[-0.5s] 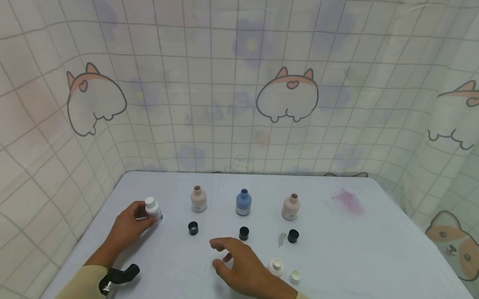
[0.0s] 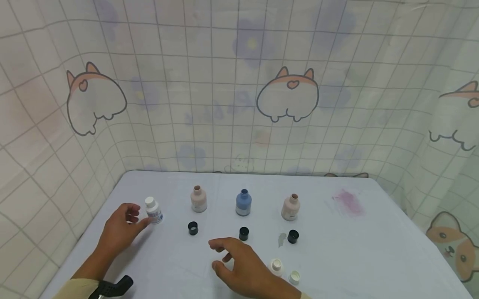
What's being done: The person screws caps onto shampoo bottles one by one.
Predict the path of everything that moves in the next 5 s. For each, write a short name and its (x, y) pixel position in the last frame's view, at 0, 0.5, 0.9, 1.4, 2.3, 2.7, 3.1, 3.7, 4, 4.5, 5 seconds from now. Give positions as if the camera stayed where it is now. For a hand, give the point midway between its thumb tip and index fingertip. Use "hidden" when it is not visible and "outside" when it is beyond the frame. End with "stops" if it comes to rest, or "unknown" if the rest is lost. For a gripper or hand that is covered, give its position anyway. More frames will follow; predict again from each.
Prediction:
left hand: (149, 211) (156, 219) (165, 224) (181, 228) (205, 242) (216, 245) (224, 248) (233, 254) (237, 257) (245, 261) (249, 263)
right hand: (211, 249) (213, 249) (214, 249) (220, 246) (238, 242) (243, 243) (250, 244) (261, 246) (269, 248) (278, 251) (283, 255)

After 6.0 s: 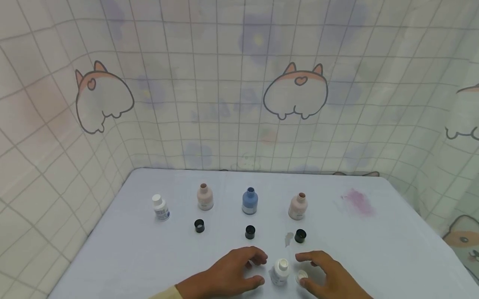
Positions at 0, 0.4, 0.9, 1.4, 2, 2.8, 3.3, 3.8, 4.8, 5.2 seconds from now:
white bottle cap: (302, 277) (302, 277) (302, 277) (303, 268) (300, 264) (295, 264) (295, 262) (291, 261) (285, 262) (285, 262)
left hand: (264, 265) (269, 266) (274, 267) (278, 266) (280, 267) stops
right hand: (295, 267) (293, 268) (295, 273) (296, 265) (293, 260) (291, 261) (291, 259) (286, 256) (280, 257) (281, 259)

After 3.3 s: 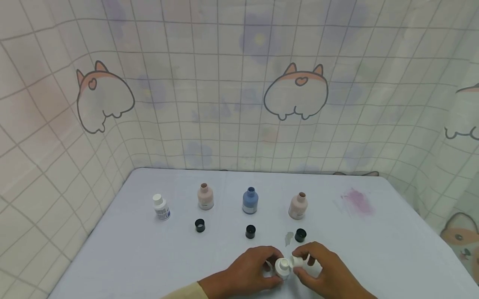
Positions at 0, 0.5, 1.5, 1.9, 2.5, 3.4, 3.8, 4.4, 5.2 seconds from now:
white bottle cap: (296, 262) (291, 260) (285, 261) stops
right hand: (291, 259) (287, 255) (280, 256) stops

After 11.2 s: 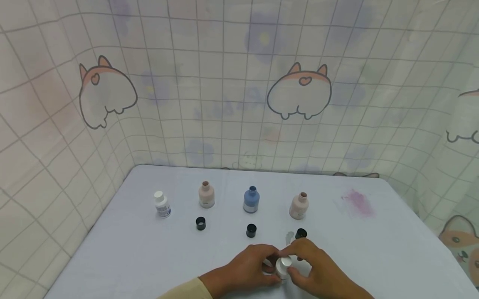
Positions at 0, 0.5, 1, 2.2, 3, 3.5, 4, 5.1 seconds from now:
small white bottle: (283, 269) (283, 269) (283, 269) (282, 268) (268, 255) (255, 245) (244, 239) (218, 227)
white bottle cap: (286, 262) (286, 262) (286, 262) (285, 262) (270, 247) (256, 238) (244, 232) (217, 219)
left hand: (281, 264) (280, 264) (280, 265) (281, 265) (268, 253) (255, 245) (244, 238) (220, 226)

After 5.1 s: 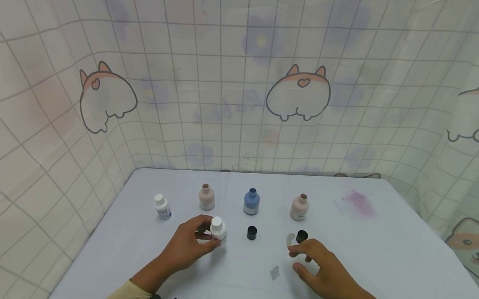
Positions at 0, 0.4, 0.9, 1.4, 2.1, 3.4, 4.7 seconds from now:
small white bottle: (218, 229) (208, 225) (196, 221) (184, 219) (172, 219) (158, 219) (158, 218)
white bottle cap: (217, 222) (205, 217) (194, 214) (182, 213) (169, 212) (154, 212) (154, 210)
left hand: (220, 229) (210, 225) (199, 222) (188, 219) (176, 219) (162, 217) (158, 209)

